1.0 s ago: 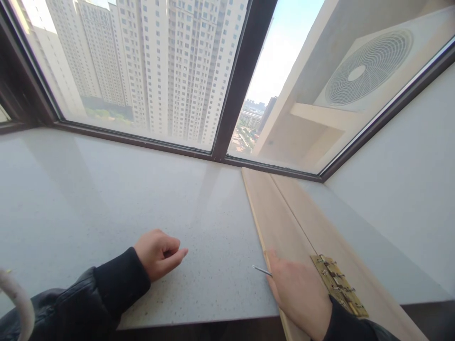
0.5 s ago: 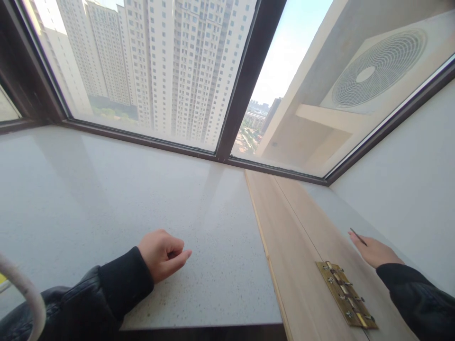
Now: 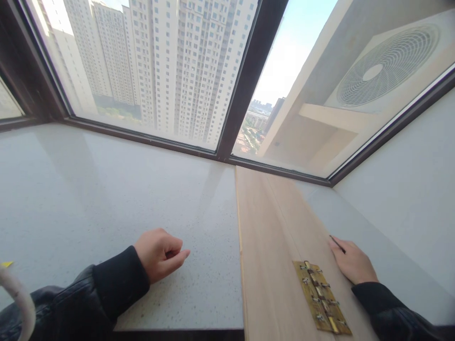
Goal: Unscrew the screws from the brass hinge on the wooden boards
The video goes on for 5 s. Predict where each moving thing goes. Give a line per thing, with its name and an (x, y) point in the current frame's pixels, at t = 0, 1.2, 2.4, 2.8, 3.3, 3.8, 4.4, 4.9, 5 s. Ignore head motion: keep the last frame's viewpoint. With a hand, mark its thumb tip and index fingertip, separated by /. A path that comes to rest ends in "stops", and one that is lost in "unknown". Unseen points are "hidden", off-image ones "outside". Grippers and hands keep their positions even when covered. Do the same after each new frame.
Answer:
wooden boards joined by a brass hinge: (303, 256) (226, 236) stops
black-handled screwdriver: (343, 249) (273, 225) (265, 218) (263, 234) (258, 236) (256, 239) stops
small metal screw: (313, 267) (313, 267) (313, 267) (313, 267) (313, 267) (236, 242) stops
left hand: (186, 249)/(163, 257) (175, 220)/(159, 229) (172, 237)/(169, 232) stops
right hand: (329, 240)/(331, 238) (265, 227)/(271, 226) (260, 217)/(262, 216) (262, 227)/(259, 219) (252, 234)/(255, 221) (254, 233)/(260, 225) (256, 233)/(262, 226) (263, 232)/(262, 225) (266, 226)/(262, 223)

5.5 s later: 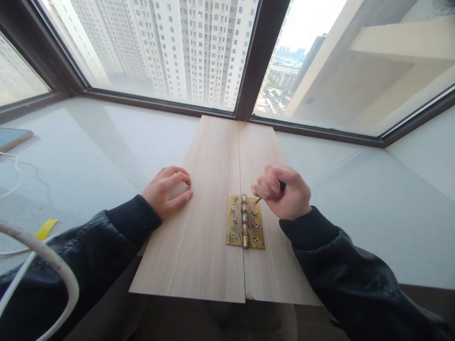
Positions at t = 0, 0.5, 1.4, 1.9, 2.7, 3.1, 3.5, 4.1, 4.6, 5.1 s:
black-handled screwdriver: (272, 191) (267, 194) (266, 196) (260, 189) (271, 195) (269, 189) stops
right hand: (270, 172)/(277, 192) (276, 166)/(273, 192) (262, 178)/(275, 197) (264, 177)/(254, 173) (276, 173)/(284, 195) (276, 174)/(273, 181) (277, 177)/(271, 179) (270, 179)/(269, 178) (273, 169)/(261, 181) (281, 168)/(264, 179)

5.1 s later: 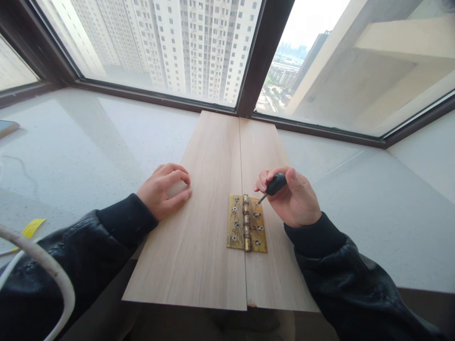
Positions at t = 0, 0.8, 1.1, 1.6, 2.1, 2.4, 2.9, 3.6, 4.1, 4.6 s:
right hand: (289, 168)/(269, 179) (286, 168)/(263, 179) (288, 174)/(277, 179) (297, 161)/(274, 179) (296, 161)/(272, 179) (295, 173)/(276, 180) (297, 171)/(280, 181) (298, 175)/(277, 180) (292, 174)/(270, 174) (302, 159)/(280, 172)

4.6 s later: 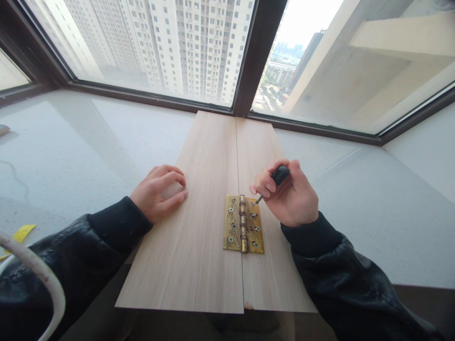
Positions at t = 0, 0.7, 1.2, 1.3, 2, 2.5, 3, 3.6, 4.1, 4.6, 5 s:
black-handled screwdriver: (273, 183) (272, 188) (271, 185) (272, 184) (273, 187) (276, 188) (274, 190) (279, 189) (272, 192) (269, 201) (271, 199)
right hand: (296, 159)/(274, 172) (291, 174)/(271, 182) (292, 165)/(271, 170) (292, 167)/(270, 174) (293, 166)/(273, 181) (306, 157)/(274, 180) (298, 162)/(270, 182) (311, 155)/(276, 187) (252, 187)/(265, 199) (251, 199)/(262, 207) (259, 201)/(255, 201)

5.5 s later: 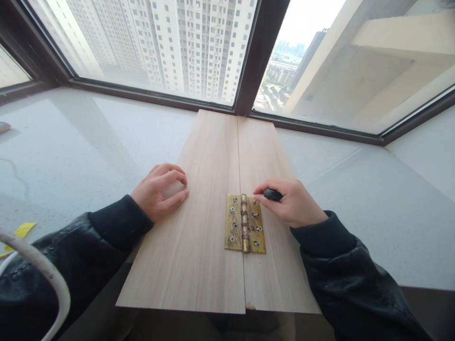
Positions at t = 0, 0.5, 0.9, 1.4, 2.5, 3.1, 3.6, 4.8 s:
black-handled screwdriver: (272, 195) (273, 193) (269, 193) (266, 195) (291, 178) (285, 197) (281, 202) (290, 213)
small metal screw: (255, 201) (255, 200) (254, 200) (249, 198) (256, 178) stops
right hand: (256, 196)/(255, 196) (255, 196)/(255, 198) (250, 196)/(253, 200) (249, 195)/(251, 199) (289, 163)/(280, 174) (303, 176)/(299, 194) (290, 184)/(287, 195) (286, 213)/(308, 225)

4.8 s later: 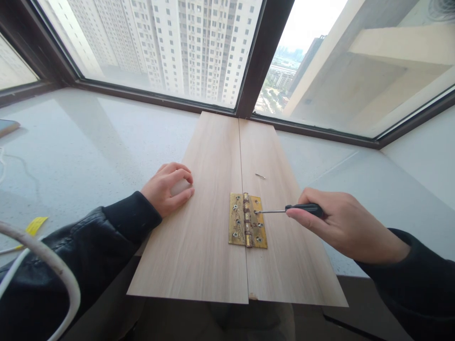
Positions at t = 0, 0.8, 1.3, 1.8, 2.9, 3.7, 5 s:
black-handled screwdriver: (291, 209) (288, 205) (292, 214) (289, 209) (290, 205) (290, 207) (282, 200)
right hand: (288, 209)/(308, 221) (289, 206)/(302, 207) (297, 217)/(298, 218) (292, 204)/(287, 210) (292, 196)/(290, 200) (294, 205)/(289, 206) (282, 212)/(285, 201)

